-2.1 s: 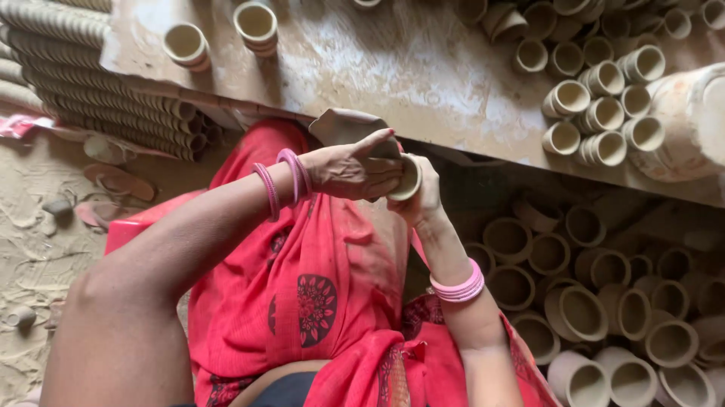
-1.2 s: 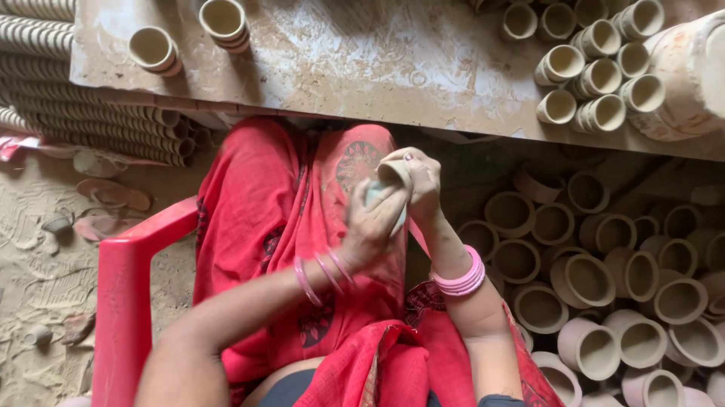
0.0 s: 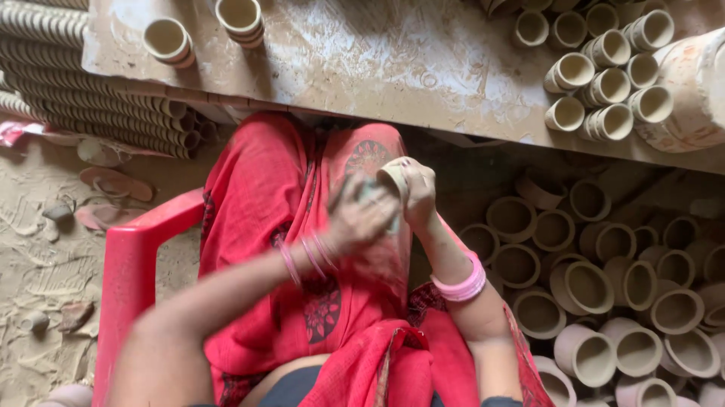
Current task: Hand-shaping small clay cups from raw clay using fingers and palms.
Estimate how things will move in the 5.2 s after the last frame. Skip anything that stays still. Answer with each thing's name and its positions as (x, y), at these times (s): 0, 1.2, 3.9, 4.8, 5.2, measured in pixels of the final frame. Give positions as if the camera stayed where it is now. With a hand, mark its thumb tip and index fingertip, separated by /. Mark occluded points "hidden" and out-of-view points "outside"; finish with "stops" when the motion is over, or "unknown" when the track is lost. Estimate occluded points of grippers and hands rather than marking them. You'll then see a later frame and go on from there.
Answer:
small ribbed clay cup: (393, 179) (390, 169) (340, 168) (366, 166) (405, 169)
grey-green sandpaper piece: (376, 201) (365, 170) (341, 196) (348, 190) (397, 204)
left hand: (384, 207)/(394, 190) (375, 196)/(366, 159) (328, 164)/(340, 157) (352, 171)/(364, 151) (383, 163)/(406, 157)
right hand: (411, 163)/(387, 168) (416, 154)/(389, 153) (550, 224)/(567, 132) (365, 175)/(381, 145) (422, 150)/(413, 147)

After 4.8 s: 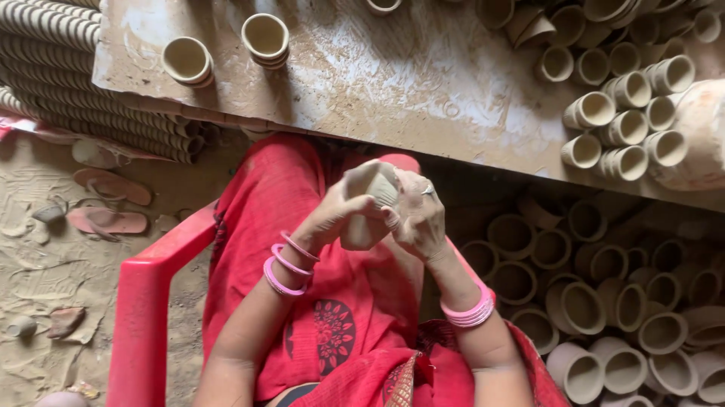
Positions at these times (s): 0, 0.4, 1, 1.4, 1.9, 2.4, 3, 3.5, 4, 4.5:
small ribbed clay cup: (383, 189) (421, 188) (432, 165) (401, 176) hidden hidden hidden (409, 177) (403, 180) (397, 184)
grey-green sandpaper piece: (362, 209) (411, 221) (404, 196) (386, 172) (370, 182) (402, 162) (377, 187) (383, 156) (382, 177) (383, 157)
left hand: (368, 194)/(378, 164) (398, 180)/(421, 171) (380, 167)/(402, 148) (383, 170)/(395, 147) (412, 200)/(412, 162) (409, 183)/(407, 151) (408, 196)/(409, 169) (387, 181)/(387, 151) (408, 194)/(405, 162) (383, 164)/(392, 150)
right hand: (383, 202)/(400, 169) (442, 175)/(432, 168) (466, 164)/(445, 146) (406, 193)/(410, 183) (415, 190)/(411, 174) (412, 190)/(408, 177) (415, 189)/(410, 177) (414, 198)/(411, 184) (416, 195)/(410, 178) (409, 203)/(401, 192)

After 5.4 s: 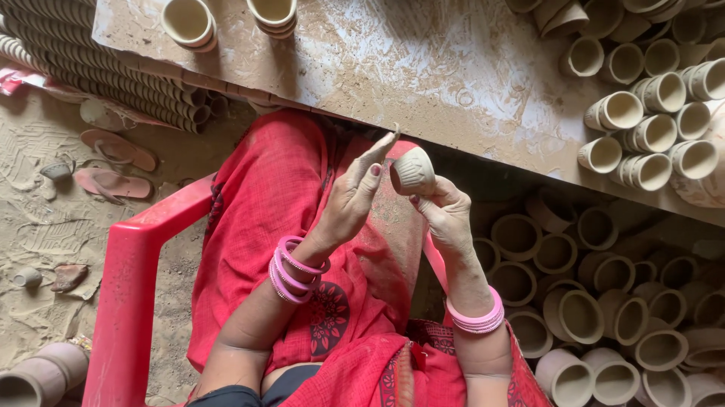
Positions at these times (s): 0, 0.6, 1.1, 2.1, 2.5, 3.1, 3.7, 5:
small ribbed clay cup: (412, 172) (419, 173) (404, 179) (409, 178) (416, 172) (432, 170) (435, 171) (413, 176)
grey-green sandpaper piece: (383, 153) (372, 145) (366, 145) (358, 145) (369, 136) (389, 171) (377, 187) (397, 149)
left hand: (376, 164)/(389, 134) (364, 161)/(384, 128) (407, 158)/(407, 122) (339, 127)/(362, 102) (369, 167)/(376, 120) (415, 195)/(416, 158) (414, 205)/(419, 171) (404, 186)/(402, 150)
right hand: (413, 198)/(414, 179) (416, 201)/(417, 185) (403, 204)/(403, 189) (413, 205)/(408, 180) (431, 196)/(426, 164) (428, 187)/(428, 168) (430, 187)/(430, 168) (414, 196)/(411, 184)

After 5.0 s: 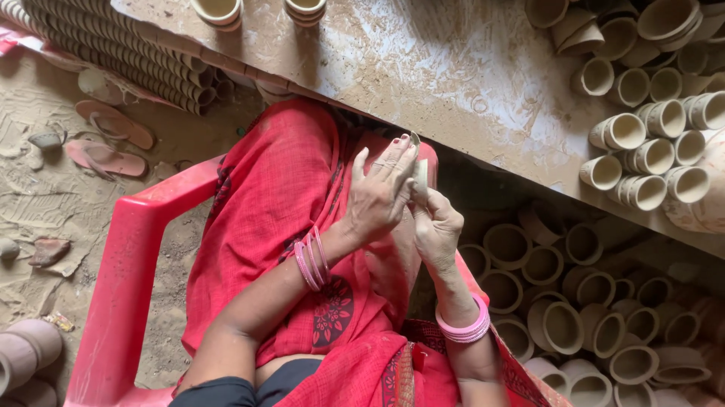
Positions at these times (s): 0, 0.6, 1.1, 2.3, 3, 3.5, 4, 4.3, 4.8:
small ribbed clay cup: (418, 181) (411, 183) (429, 174) (416, 181) (430, 175) (425, 179) (411, 179) (421, 178) (433, 170)
grey-green sandpaper piece: (408, 153) (391, 156) (388, 183) (401, 162) (379, 189) (393, 175) (381, 171) (373, 153) (384, 181)
left hand: (411, 190)/(413, 155) (380, 164)/(404, 145) (410, 216)/(411, 178) (395, 182)/(398, 158) (414, 214)/(418, 184) (407, 196)/(407, 163) (377, 169)/(386, 150) (374, 170)/(378, 142) (412, 207)/(415, 174)
right hand: (417, 201)/(416, 189) (408, 208)/(408, 192) (421, 198)/(423, 183) (414, 197)/(415, 185) (421, 193)/(421, 181) (417, 195)/(419, 181) (426, 193)/(419, 176) (450, 186)/(434, 168) (447, 181)/(434, 174)

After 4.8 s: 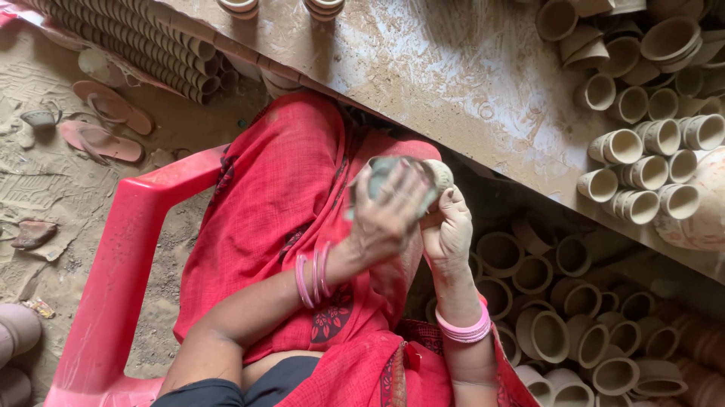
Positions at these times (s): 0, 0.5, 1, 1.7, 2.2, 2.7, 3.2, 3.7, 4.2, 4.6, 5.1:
small ribbed clay cup: (437, 176) (439, 178) (425, 182) (439, 181) (425, 190) (439, 194) (451, 206) hidden hidden hidden hidden
grey-green sandpaper piece: (391, 184) (396, 183) (393, 150) (397, 195) (394, 157) (408, 199) (389, 193) (425, 193) (422, 208) (414, 199) (420, 184)
left hand: (416, 211)/(422, 179) (417, 201)/(424, 178) (391, 184)/(394, 153) (422, 217)/(432, 190) (389, 168)/(399, 144) (407, 206)/(422, 186) (367, 178)/(386, 168) (441, 253)/(479, 227) (444, 241)/(471, 222) (426, 194)/(431, 156) (443, 205)/(468, 185)
right hand: (450, 188)/(438, 180) (453, 188)/(442, 182) (456, 186)/(439, 174) (462, 188)/(447, 177) (461, 189)/(442, 176) (467, 182)/(447, 170) (484, 180)/(436, 179) (477, 184)/(433, 182) (436, 187)/(410, 177) (424, 189)/(410, 175) (430, 209)/(419, 201)

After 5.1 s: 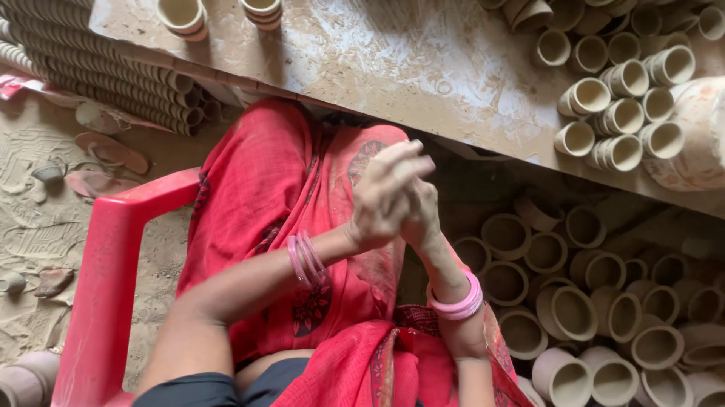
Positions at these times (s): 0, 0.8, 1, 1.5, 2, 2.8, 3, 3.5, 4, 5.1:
small ribbed clay cup: hidden (389, 169) (392, 162) (403, 180) (397, 181) (387, 183) (384, 184) hidden hidden (378, 191)
grey-green sandpaper piece: (387, 174) (397, 157) (394, 153) (401, 168) (359, 182) (374, 183) (377, 183) (372, 186) (366, 191) (369, 207)
left hand: (406, 188)/(422, 164) (392, 147)/(401, 128) (399, 149)/(407, 124) (404, 149)/(416, 135) (429, 216)/(445, 200) (411, 161)/(429, 136) (394, 129)/(411, 117) (407, 155)/(419, 136) (423, 183)/(441, 163) (375, 139)/(388, 133)
right hand: (410, 202)/(402, 197) (381, 172)/(386, 171) (387, 172)/(394, 167) (393, 169)/(394, 165) (386, 183)/(387, 174) (397, 164)/(395, 149) (385, 175)/(386, 163) (390, 166)/(386, 154) (383, 172)/(384, 158) (385, 182)/(375, 170)

